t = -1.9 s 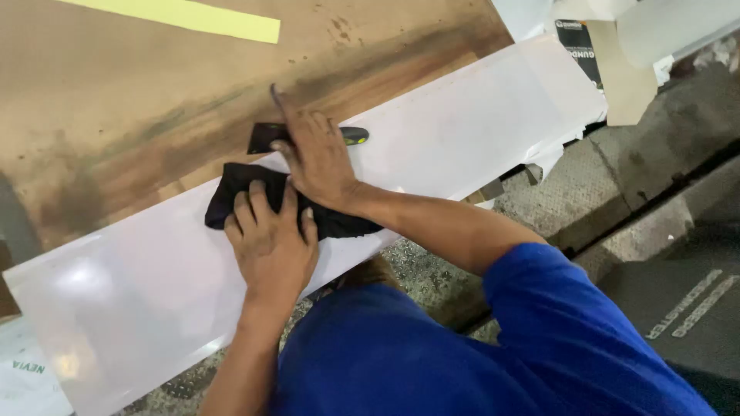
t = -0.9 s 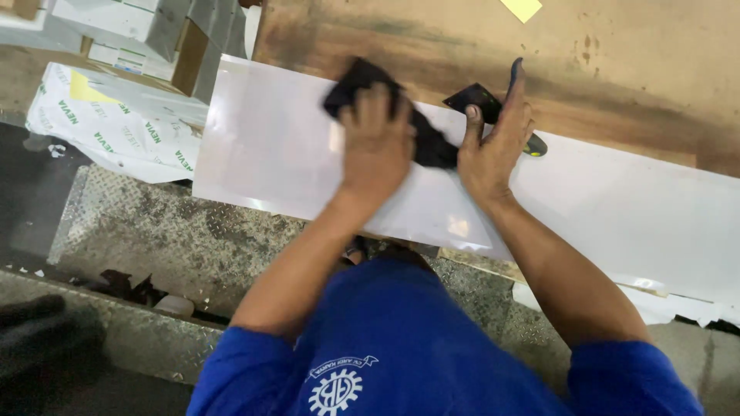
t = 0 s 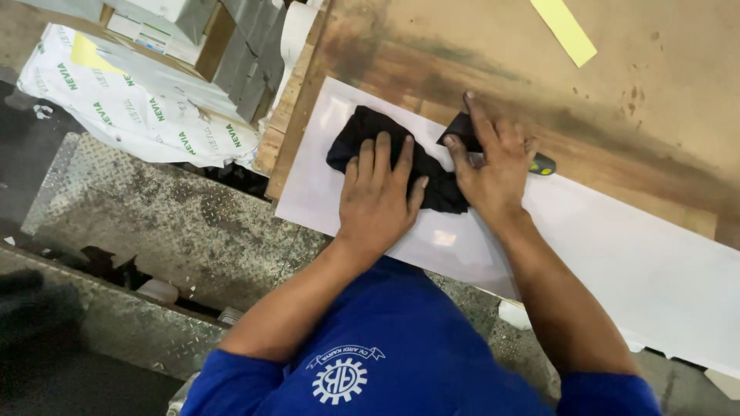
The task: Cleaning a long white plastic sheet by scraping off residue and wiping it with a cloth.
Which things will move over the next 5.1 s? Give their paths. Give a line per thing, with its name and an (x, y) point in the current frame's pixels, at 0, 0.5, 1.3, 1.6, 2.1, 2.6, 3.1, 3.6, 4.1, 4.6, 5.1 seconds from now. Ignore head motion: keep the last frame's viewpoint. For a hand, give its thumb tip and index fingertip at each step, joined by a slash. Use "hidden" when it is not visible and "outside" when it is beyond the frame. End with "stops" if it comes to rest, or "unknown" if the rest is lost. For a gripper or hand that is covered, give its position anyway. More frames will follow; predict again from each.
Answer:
black cloth: (393, 159) (360, 162) (354, 162) (355, 160) (355, 162) (364, 166) (359, 164) (368, 164) (360, 166) (359, 171) (360, 163)
scraper with black and yellow handle: (497, 148) (454, 114) (403, 88) (394, 83) (394, 77) (399, 62) (379, 51) (396, 40) (397, 50) (393, 65) (388, 52)
left hand: (422, 179)/(405, 136) (377, 184)/(354, 138) (375, 193)/(355, 142) (372, 188)/(350, 136) (371, 189)/(350, 133) (371, 190)/(352, 136) (369, 190)/(350, 138) (372, 192)/(353, 138) (370, 193)/(353, 141) stops
right hand: (446, 143)/(468, 96) (403, 119)/(419, 64) (353, 93)/(357, 45) (342, 94)/(343, 43) (346, 91)/(346, 44) (349, 87)/(342, 42) (340, 91)/(323, 50) (362, 89)/(342, 48) (362, 92)/(349, 53) (363, 109)/(347, 74) (351, 93)/(336, 57)

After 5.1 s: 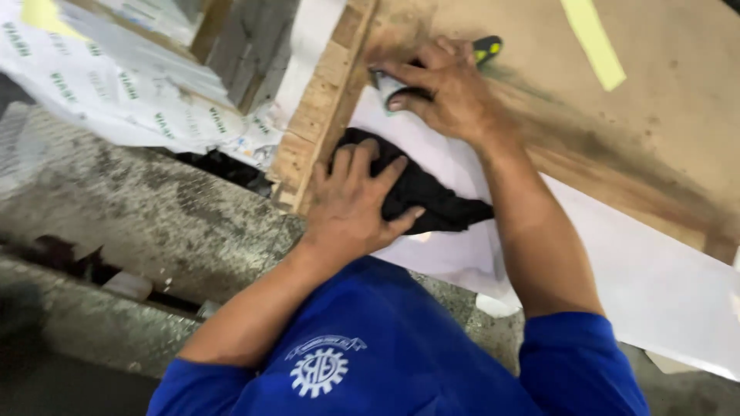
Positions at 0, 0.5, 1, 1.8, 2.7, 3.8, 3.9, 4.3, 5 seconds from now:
black cloth: (410, 188) (412, 189) (408, 187) (408, 187) (406, 180) (413, 188) (409, 187) (395, 122) (417, 114)
scraper with black and yellow handle: (438, 69) (437, 65) (426, 54) (418, 48) (432, 50) (482, 83) (499, 105) (534, 215) (542, 211)
left hand: (416, 220)/(399, 163) (418, 217)/(400, 162) (418, 217)/(399, 162) (414, 210)/(398, 154) (417, 211)/(399, 157) (413, 214)/(397, 162) (415, 212)/(398, 159) (411, 148)/(391, 95) (430, 147)/(432, 98)
right hand: (392, 107)/(381, 69) (390, 104)/(374, 62) (382, 96)/(365, 53) (377, 94)/(354, 55) (388, 97)/(370, 52) (433, 111)/(431, 70) (449, 111)/(462, 66) (495, 198)/(520, 163) (501, 195)/(526, 160)

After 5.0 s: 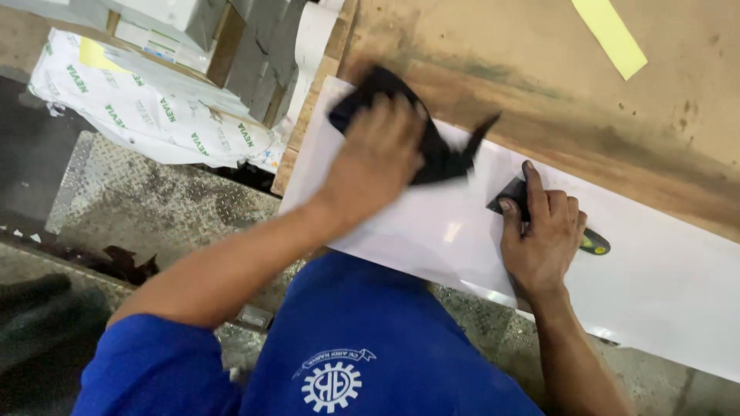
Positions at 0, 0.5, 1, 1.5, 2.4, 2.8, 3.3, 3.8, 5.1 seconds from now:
black cloth: (405, 127) (412, 213) (411, 225) (408, 225) (409, 229) (411, 231) (412, 236) stops
scraper with black and yellow handle: (548, 220) (550, 217) (490, 163) (485, 157) (489, 159) (489, 157) (486, 165) (461, 146) (442, 139)
left hand: (420, 160)/(419, 110) (410, 234)/(422, 178) (414, 242)/(410, 177) (413, 242)/(406, 175) (413, 246)/(406, 179) (411, 246)/(403, 180) (411, 247)/(404, 180) (409, 243)/(402, 177) (409, 250)/(401, 183)
right hand: (504, 204)/(529, 166) (505, 200)/(534, 172) (465, 148)/(489, 108) (451, 143)/(467, 87) (456, 137)/(471, 85) (451, 139)/(465, 84) (450, 149)/(460, 95) (418, 133)/(424, 81) (398, 129)/(409, 71)

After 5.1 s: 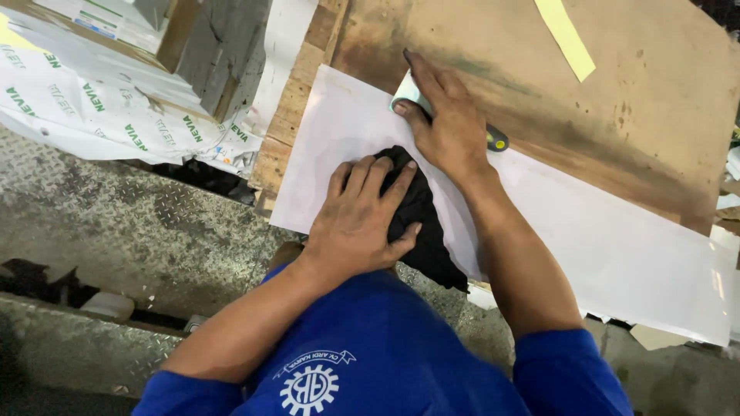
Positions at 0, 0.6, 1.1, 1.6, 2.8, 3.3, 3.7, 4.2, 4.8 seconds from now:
black cloth: (414, 214) (412, 217) (413, 213) (415, 213) (416, 222) (409, 210) (392, 187) (410, 149) (389, 132)
scraper with black and yellow handle: (449, 118) (441, 112) (437, 106) (434, 102) (419, 107) (441, 77) (445, 70) stops
left hand: (415, 228)/(409, 161) (416, 228)/(409, 162) (417, 230)/(410, 165) (416, 227)/(409, 162) (414, 230)/(405, 164) (413, 231)/(406, 160) (355, 175)/(336, 128) (357, 193)/(347, 144) (357, 187)/(352, 145)
right hand: (397, 110)/(412, 51) (388, 107)/(394, 51) (382, 97)/(396, 37) (380, 95)/(392, 35) (360, 104)/(367, 40) (391, 53)/outside (377, 209)/(370, 156) (394, 138)/(387, 101) (387, 126)/(379, 98)

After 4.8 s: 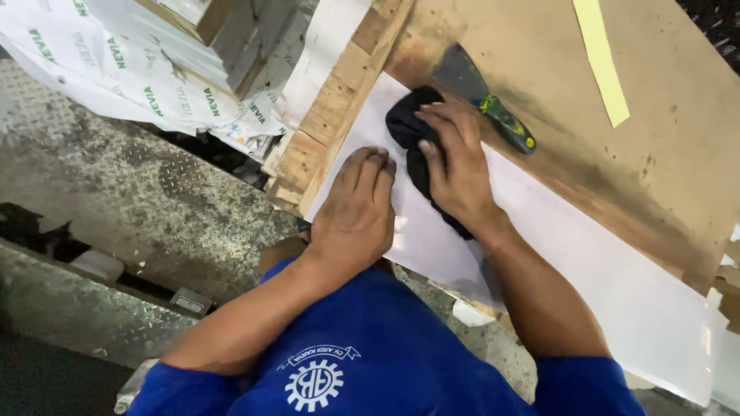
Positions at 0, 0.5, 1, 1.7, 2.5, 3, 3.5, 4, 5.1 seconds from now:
black cloth: (425, 150) (485, 200) (467, 208) (451, 240) outside outside outside outside outside
left hand: (388, 200)/(390, 159) (469, 235)/(488, 176) (457, 270)/(480, 256) (414, 196)/(421, 138) (556, 365)/(563, 373) outside outside outside/(491, 414) outside
right hand: (425, 144)/(422, 116) (527, 211)/(486, 150) (502, 195)/(476, 179) (473, 240)/(442, 206) outside outside outside outside outside

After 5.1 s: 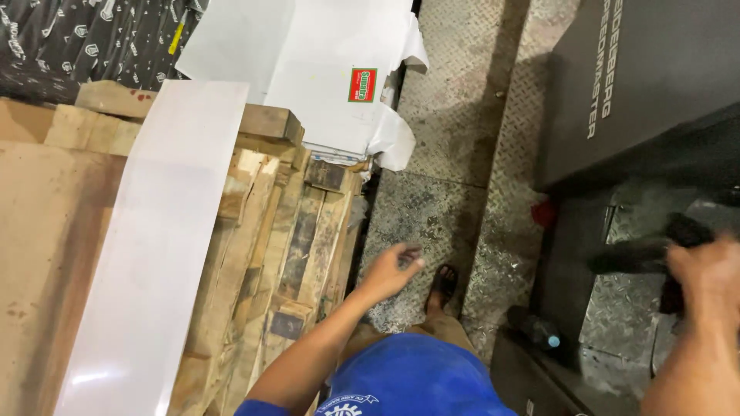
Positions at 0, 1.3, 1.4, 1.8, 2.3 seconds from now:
black cloth: (659, 248) (507, 244) (506, 248) (500, 243) (523, 220)
clear plastic bottle with blue cap: (532, 327) (396, 254) (396, 252) (402, 254) (558, 325)
left hand: (420, 259)/(419, 249) (430, 260)/(437, 216) (434, 258)/(435, 215) (441, 266)/(447, 221) (474, 262)/(465, 207)
right hand: (686, 240)/(710, 230) (506, 223)/(503, 227) (502, 229)/(498, 231) (498, 227)/(495, 230) (533, 230)/(555, 204)

